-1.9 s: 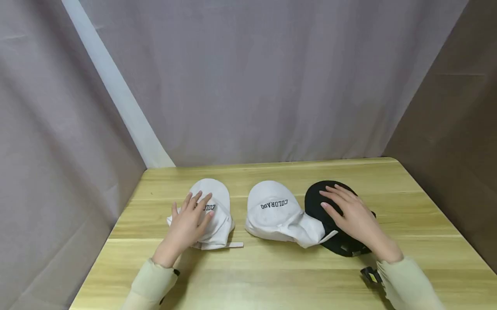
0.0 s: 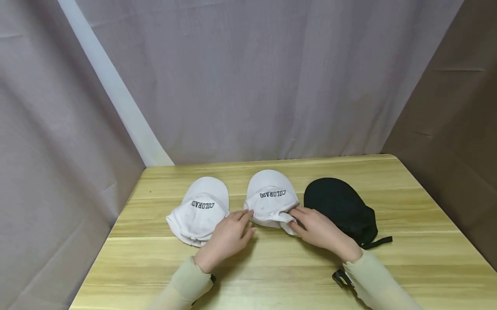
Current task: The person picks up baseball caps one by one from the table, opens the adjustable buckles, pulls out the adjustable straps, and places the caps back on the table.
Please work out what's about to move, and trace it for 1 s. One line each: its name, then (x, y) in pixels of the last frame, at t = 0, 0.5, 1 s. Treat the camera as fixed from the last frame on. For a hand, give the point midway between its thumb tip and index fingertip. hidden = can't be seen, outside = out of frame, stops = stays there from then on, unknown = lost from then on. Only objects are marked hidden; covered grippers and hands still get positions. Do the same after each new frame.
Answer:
right hand: (297, 221) (298, 217) (295, 200)

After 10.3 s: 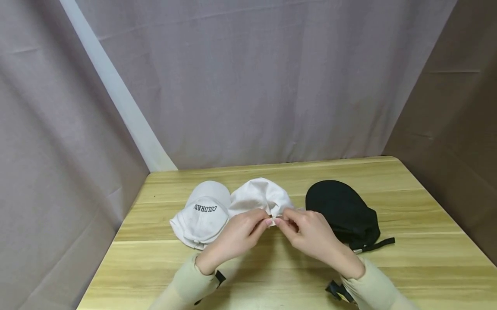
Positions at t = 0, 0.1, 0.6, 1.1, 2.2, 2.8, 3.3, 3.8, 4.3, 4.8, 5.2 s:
white Colorado baseball cap: (260, 198) (260, 198) (259, 198) (258, 204) (258, 209) (254, 207) (253, 196) (251, 197) (249, 200) (249, 203) (251, 205)
left hand: (277, 223) (276, 223) (275, 223) (276, 229) (276, 237) (272, 233) (274, 219) (272, 219) (272, 222) (273, 226) (275, 228)
right hand: (292, 225) (292, 225) (292, 225) (292, 228) (290, 237) (289, 232) (289, 217) (286, 218) (283, 221) (283, 225) (285, 225)

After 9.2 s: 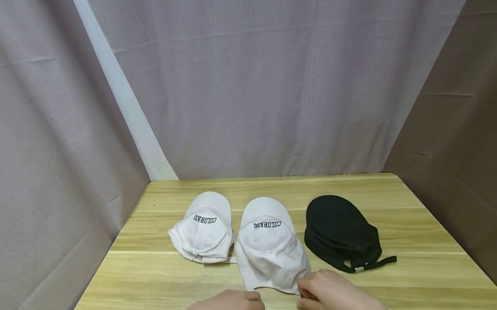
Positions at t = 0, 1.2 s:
white Colorado baseball cap: (269, 245) (267, 216)
left hand: outside (265, 236)
right hand: (310, 298) (290, 232)

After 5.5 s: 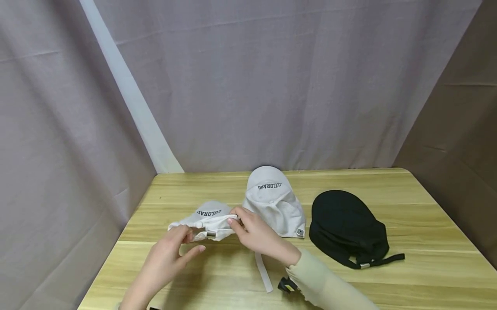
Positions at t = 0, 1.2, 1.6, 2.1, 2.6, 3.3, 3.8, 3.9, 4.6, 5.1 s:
white Colorado baseball cap: (207, 222) (208, 224) (208, 223) (207, 221) (207, 211) (193, 213) (195, 209) (191, 212) (191, 220) (198, 220)
left hand: (207, 244) (205, 232) (207, 230) (202, 222) (200, 222) (199, 234) (200, 233) (204, 236) (205, 242) (205, 243)
right hand: (237, 221) (239, 228) (236, 234) (230, 264) (226, 221) (231, 210) (224, 209) (221, 213) (215, 220) (219, 217)

